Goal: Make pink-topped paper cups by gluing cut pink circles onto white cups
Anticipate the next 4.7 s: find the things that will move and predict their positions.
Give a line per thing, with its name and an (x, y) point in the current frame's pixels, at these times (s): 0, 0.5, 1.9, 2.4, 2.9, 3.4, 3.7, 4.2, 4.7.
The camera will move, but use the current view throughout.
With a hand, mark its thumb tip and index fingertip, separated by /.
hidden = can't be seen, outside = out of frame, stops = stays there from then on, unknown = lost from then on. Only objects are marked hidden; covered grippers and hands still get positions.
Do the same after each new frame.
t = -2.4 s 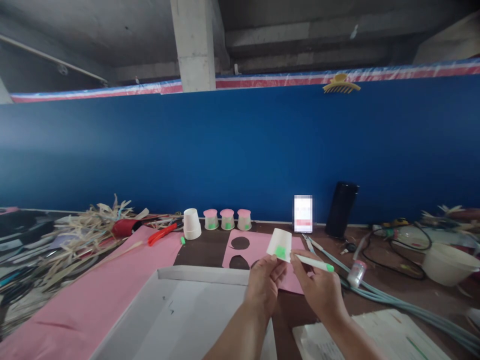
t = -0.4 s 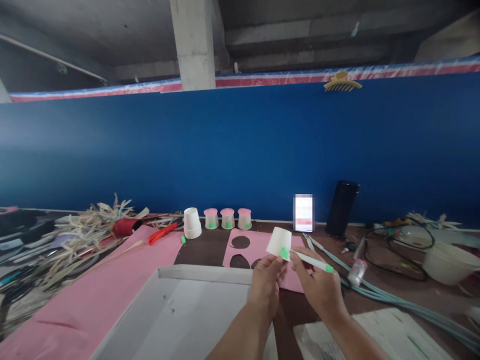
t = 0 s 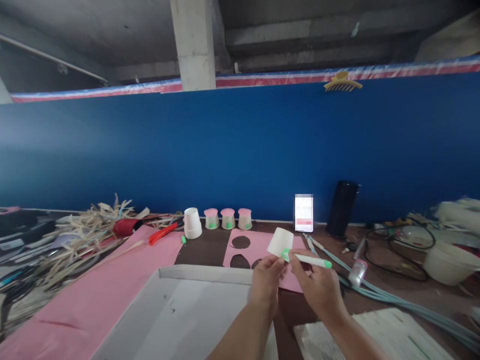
white marker with green end: (311, 260) (311, 261) (311, 261) (310, 261) (321, 260) (315, 260) stops

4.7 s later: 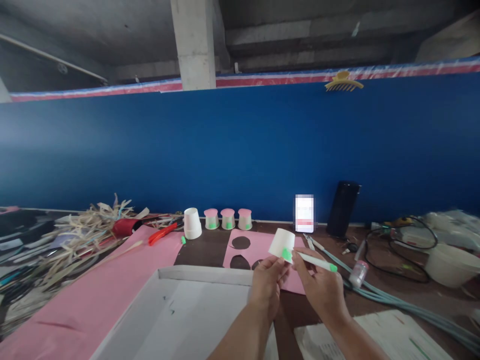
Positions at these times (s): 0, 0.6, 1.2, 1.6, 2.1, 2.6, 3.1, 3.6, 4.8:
white paper cup with green patch: (283, 245) (283, 246) (280, 244) (277, 241) (277, 237) (284, 242) (280, 242) (279, 239) (282, 243)
left hand: (285, 258)/(285, 258) (286, 259)/(287, 259) (280, 256)/(280, 258) (273, 254)/(274, 254) (274, 255)/(274, 253) (280, 260)/(280, 258) (285, 260)/(286, 258) (280, 256)/(282, 256) (283, 255)/(285, 261)
right hand: (295, 256)/(294, 252) (295, 255)/(295, 250) (299, 255)/(298, 249) (305, 256)/(303, 246) (299, 249)/(298, 250) (298, 253)/(300, 251) (294, 255)/(298, 251) (298, 250)/(299, 248) (293, 261)/(290, 258)

